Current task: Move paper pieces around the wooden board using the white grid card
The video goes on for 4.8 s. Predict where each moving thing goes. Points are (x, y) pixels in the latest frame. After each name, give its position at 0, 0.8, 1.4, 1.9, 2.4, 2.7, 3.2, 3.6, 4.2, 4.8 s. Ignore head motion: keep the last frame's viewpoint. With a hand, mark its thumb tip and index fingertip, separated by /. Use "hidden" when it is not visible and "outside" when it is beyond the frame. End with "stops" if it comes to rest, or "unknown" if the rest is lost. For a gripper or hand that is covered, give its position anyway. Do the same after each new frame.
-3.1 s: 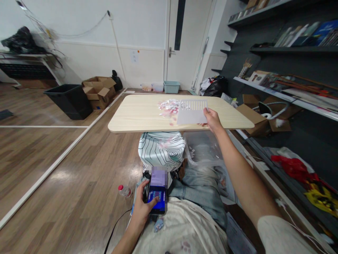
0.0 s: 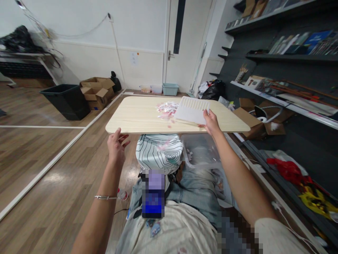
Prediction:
white grid card: (192, 111) (189, 115) stops
left hand: (119, 127)/(119, 133) (125, 123)/(126, 133) (125, 123)/(124, 135) (125, 123)/(124, 135) (125, 122)/(123, 135) (124, 123)/(123, 138) (138, 183)/(138, 183) (153, 197)/(147, 192) (152, 196)/(147, 192) (153, 199)/(147, 192)
right hand: (201, 108)/(201, 110) (198, 112)/(198, 115) (200, 114)/(198, 115) (198, 114)/(198, 117) (200, 114)/(199, 117) (198, 114)/(198, 117) (197, 111)/(198, 115) stops

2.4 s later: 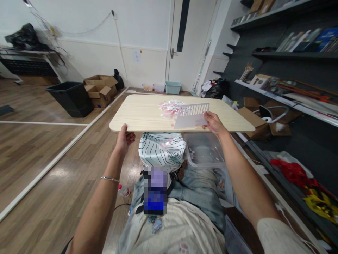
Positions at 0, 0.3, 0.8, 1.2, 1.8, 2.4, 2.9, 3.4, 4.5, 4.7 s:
left hand: (128, 120)/(126, 133) (127, 120)/(126, 135) (141, 180)/(140, 180) (155, 194)/(149, 189) (154, 193)/(149, 190) (155, 196)/(149, 190) (155, 194)/(149, 190) (145, 186)/(146, 192) (118, 123)/(119, 133) (122, 126)/(122, 136)

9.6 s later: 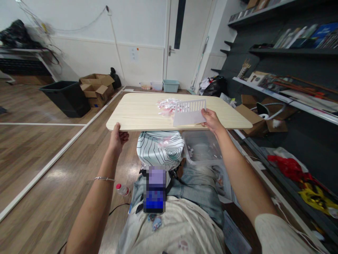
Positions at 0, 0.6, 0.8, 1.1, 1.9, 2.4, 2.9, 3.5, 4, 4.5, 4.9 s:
left hand: (120, 120)/(120, 131) (138, 162)/(136, 166) (150, 186)/(146, 181) (153, 188)/(148, 181) unknown

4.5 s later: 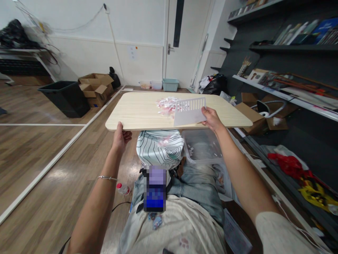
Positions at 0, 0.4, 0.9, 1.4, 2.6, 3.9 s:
right hand: (198, 104)/(199, 110) (198, 103)/(199, 110) (201, 100)/(198, 108) (199, 100)/(198, 108) (194, 112)/(195, 110) (193, 117)/(192, 115)

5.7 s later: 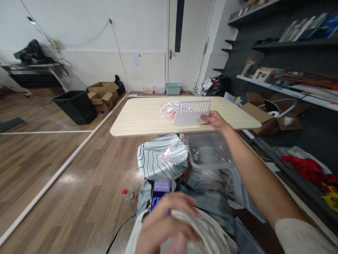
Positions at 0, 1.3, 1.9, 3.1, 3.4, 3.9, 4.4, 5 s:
right hand: (200, 117)/(200, 115) (203, 114)/(200, 112) (200, 117)/(197, 116) (199, 119)/(197, 118) (199, 120)/(197, 120) (197, 122)/(198, 121) (198, 120)/(197, 117) (198, 119)/(198, 116)

